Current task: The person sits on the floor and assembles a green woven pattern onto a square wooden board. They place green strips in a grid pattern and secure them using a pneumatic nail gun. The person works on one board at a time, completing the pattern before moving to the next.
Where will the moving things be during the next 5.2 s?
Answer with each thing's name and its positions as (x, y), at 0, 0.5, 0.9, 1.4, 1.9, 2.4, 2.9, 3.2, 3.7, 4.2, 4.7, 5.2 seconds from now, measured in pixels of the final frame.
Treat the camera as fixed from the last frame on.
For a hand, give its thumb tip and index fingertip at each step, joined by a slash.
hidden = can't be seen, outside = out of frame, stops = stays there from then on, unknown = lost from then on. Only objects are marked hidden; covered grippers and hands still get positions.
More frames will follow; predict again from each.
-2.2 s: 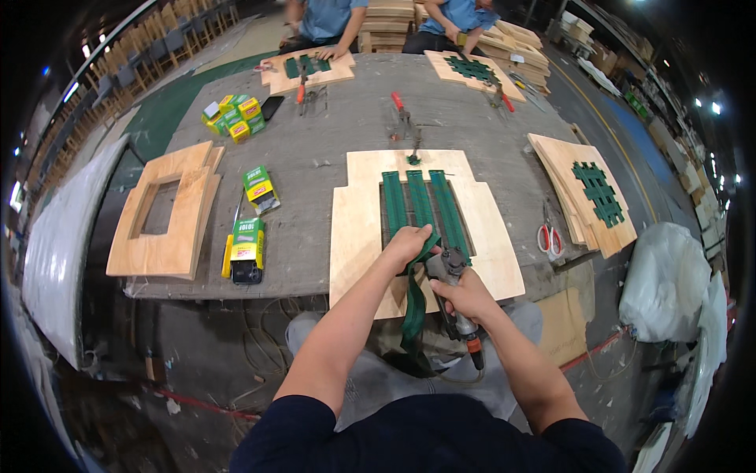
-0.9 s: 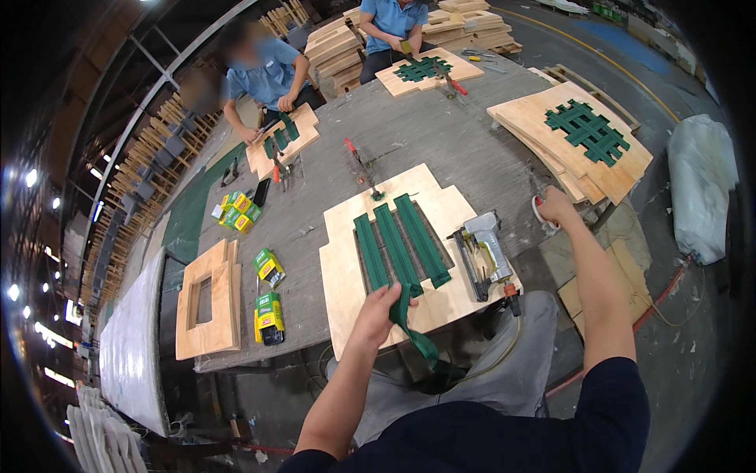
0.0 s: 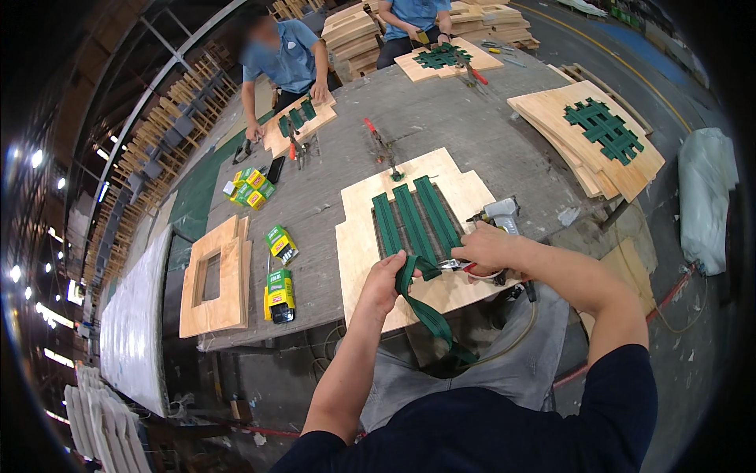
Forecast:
plywood seat board with green straps: (416, 232) (416, 232) (416, 232) (416, 232) (416, 232) (416, 232) (416, 232) (416, 232) (416, 232) (402, 244) (429, 215) (418, 229)
long green webbing strap: (421, 309) (410, 310) (397, 354) (388, 317) (390, 284) (392, 284) (391, 284) (395, 286) (393, 284) (421, 357) (408, 340) (381, 342)
pneumatic staple gun: (502, 231) (502, 231) (502, 231) (502, 232) (530, 183) (535, 179) stops
red-handled scissors: (465, 267) (457, 253) (547, 189) (546, 195) hidden hidden hidden hidden hidden hidden hidden hidden
red-handled toggle clamp: (382, 147) (382, 147) (382, 147) (382, 147) (382, 147) (382, 147) (390, 144) (373, 130) stops
left hand: (402, 249)/(413, 259) (394, 268)/(405, 266) (406, 349)/(411, 346) (374, 299)/(395, 296) (374, 237)/(371, 218) (383, 247)/(378, 224) (384, 249)/(380, 226) (382, 243)/(378, 224) (367, 231)/(359, 226) (441, 367)/(450, 358) (416, 332)/(419, 314) (405, 340)/(388, 321)
right hand: (470, 277)/(462, 258) (456, 262)/(454, 240) (546, 195)/(552, 185) (505, 233)/(518, 219) (532, 183)/(540, 165) (386, 125)/(391, 123) (354, 104)/(360, 109) (357, 105)/(363, 103) (511, 250)/(524, 243) (492, 261)/(478, 268) (487, 278)/(475, 272) (463, 272)/(457, 286)

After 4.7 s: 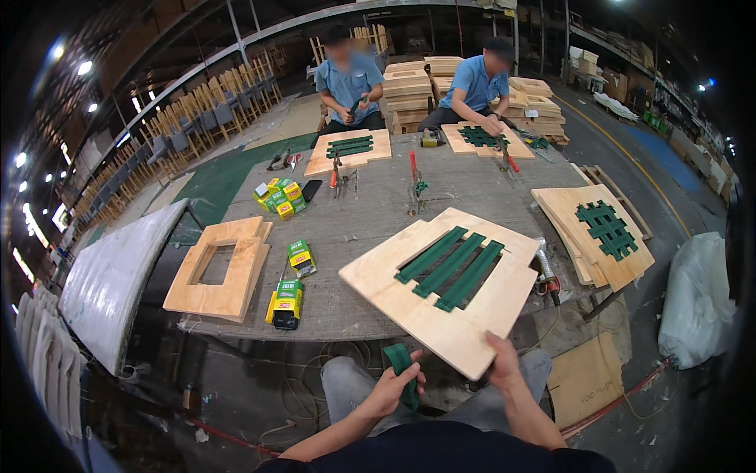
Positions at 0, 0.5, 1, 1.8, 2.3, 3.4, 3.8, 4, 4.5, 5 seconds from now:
plywood seat board with green straps: (449, 270) (434, 280) (441, 283) (437, 283) (444, 281) stops
long green webbing strap: (404, 372) (375, 371) (372, 371) (362, 333) (365, 324) (373, 310) (374, 333) (384, 351) (429, 310) (434, 332)
red-handled toggle clamp: (416, 184) (416, 184) (416, 184) (416, 184) (430, 215) (418, 200) stops
left hand: (416, 366)/(418, 353) (399, 373)/(386, 354) (383, 368)/(377, 351) (375, 296)/(375, 276) (373, 305)/(375, 283) (375, 314)/(370, 301) (379, 336)/(378, 334) (394, 354)/(389, 353) (433, 281)/(436, 283) (429, 296)/(425, 292)
right hand: (487, 332)/(476, 327) (463, 326)/(454, 337) (453, 339)/(446, 349) (431, 192)/(432, 180) (395, 170)/(407, 167) (465, 325)/(472, 313) (464, 322)/(472, 313) (472, 316)/(475, 310) (435, 358)/(430, 357) (451, 366)/(461, 355)

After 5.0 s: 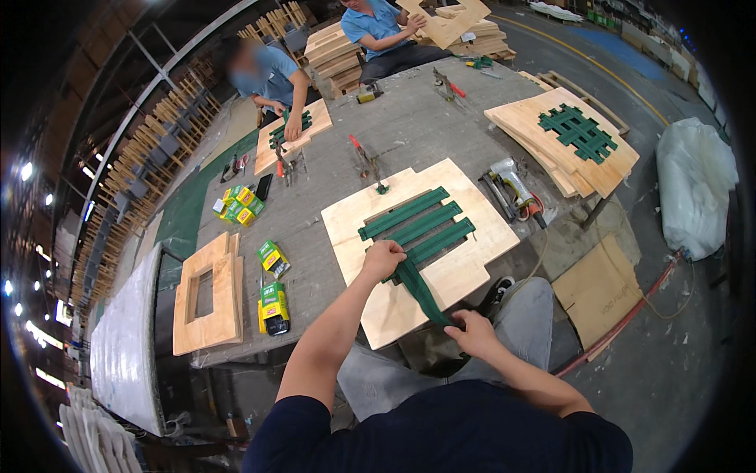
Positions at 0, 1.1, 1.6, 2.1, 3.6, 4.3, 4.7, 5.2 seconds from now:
long green webbing strap: (421, 291) (393, 246) (403, 262) (418, 294) (393, 248) (406, 267) stops
left hand: (404, 256)/(400, 252) (381, 229)/(378, 234) (383, 229)/(379, 224) (379, 222)/(375, 221) (369, 208)/(366, 207) (370, 209)/(366, 204) (371, 217)/(370, 213) (360, 227)/(361, 216)
right hand: (448, 321)/(455, 306) (408, 266)/(401, 279) (414, 294)/(410, 294) (398, 217)/(383, 225) (400, 294)/(398, 288) (379, 210)/(377, 204) stops

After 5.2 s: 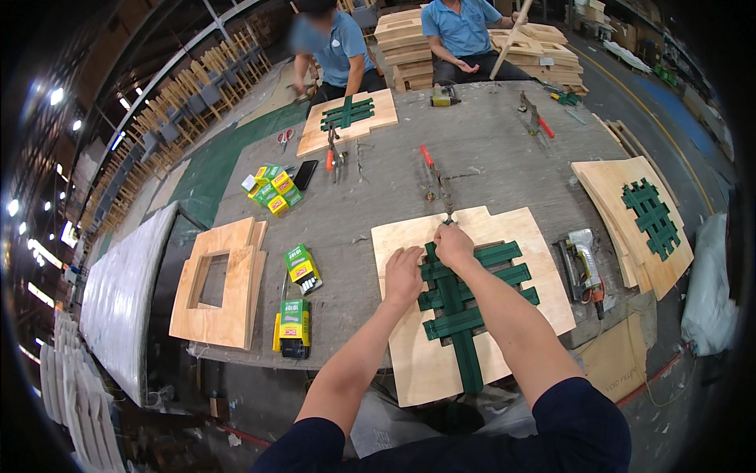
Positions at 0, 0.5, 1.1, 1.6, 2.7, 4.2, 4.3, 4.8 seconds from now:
long green webbing strap: (456, 319) (455, 314) (460, 316) (464, 315) (470, 337) (462, 355) (463, 358) (471, 377)
pneumatic staple gun: (582, 267) (582, 267) (588, 262) (488, 266) (445, 255) (536, 293) (540, 296) (547, 302)
left hand: (417, 261)/(420, 248) (433, 264)/(429, 244) (439, 262)/(434, 243) (440, 263)/(435, 243) (447, 299)/(445, 286) (480, 415)/(480, 419) (479, 436)/(480, 437) (483, 451)/(474, 455)
right hand: (439, 240)/(439, 239) (547, 230)/(549, 228) (585, 255)/(593, 244) (473, 236)/(479, 231) (430, 244)/(435, 242) (531, 273)/(538, 277) (536, 280)/(550, 283) (471, 358)/(457, 370)

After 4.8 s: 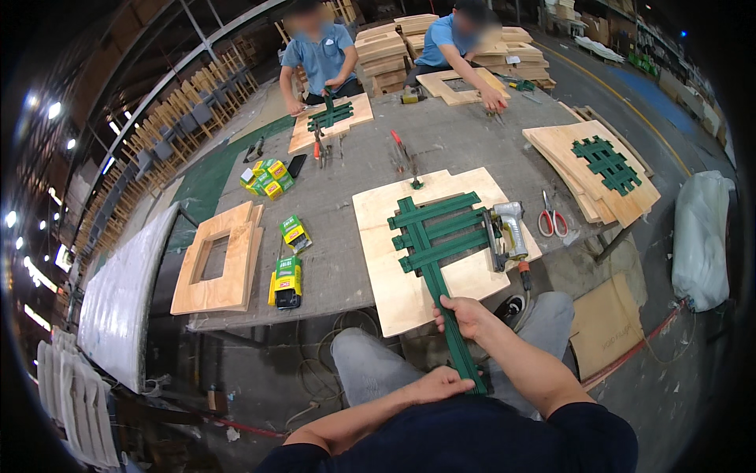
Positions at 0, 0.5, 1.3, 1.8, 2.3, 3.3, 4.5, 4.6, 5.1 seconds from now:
long green webbing strap: (444, 307) (439, 301) (435, 294) (440, 294) (444, 295) (449, 297) (422, 312) stops
pneumatic staple gun: (506, 235) (506, 235) (506, 235) (508, 237) (502, 243) (445, 294) (450, 282) (448, 284) (435, 286)
left hand: (471, 382)/(464, 393) (417, 308)/(438, 316) (451, 317)/(461, 319) (461, 321)/(461, 322) (461, 320)/(454, 312) (462, 323)/(457, 308) (420, 243)/(430, 259) stops
right hand: (442, 293)/(431, 306) (446, 320)/(444, 332) (448, 332)/(448, 334) (514, 232)/(526, 230) (498, 227)/(505, 227) (443, 296)/(447, 298) (441, 287)/(448, 280) (440, 288)/(449, 281) (431, 296)/(438, 282)

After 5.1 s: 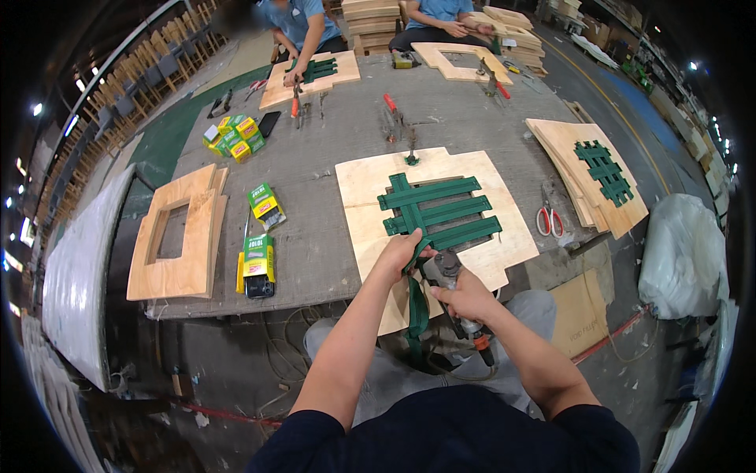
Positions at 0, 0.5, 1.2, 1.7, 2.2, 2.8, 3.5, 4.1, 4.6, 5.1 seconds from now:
long green webbing strap: (417, 304) (417, 294) (421, 304) (409, 300) (412, 302) (426, 296) (413, 341) (396, 360) (442, 285) (467, 279)
pneumatic staple gun: (451, 290) (514, 266) (538, 232) (538, 232) (538, 232) (538, 232) (515, 229) (509, 225) (504, 231) (504, 231)
red-handled scissors: (548, 215) (548, 215) (544, 211) (523, 224) (461, 269) (471, 245) (541, 216) stops
left hand: (420, 227)/(428, 246) (419, 277)/(427, 286) (410, 264)/(422, 268) (391, 231)/(402, 239) (399, 237)/(408, 245) (405, 302)/(410, 308) (380, 314)/(395, 318) (389, 332)/(389, 320) (434, 265)/(404, 228) (456, 234)/(449, 225)
right hand: (432, 290)/(438, 273) (497, 239)/(494, 249) (542, 213)/(552, 207) (513, 236)/(516, 215) (462, 282)/(455, 260) (468, 252)/(471, 232) (506, 239)/(522, 231) (505, 231)/(516, 224) (453, 328)/(450, 327) (487, 308)/(496, 295)

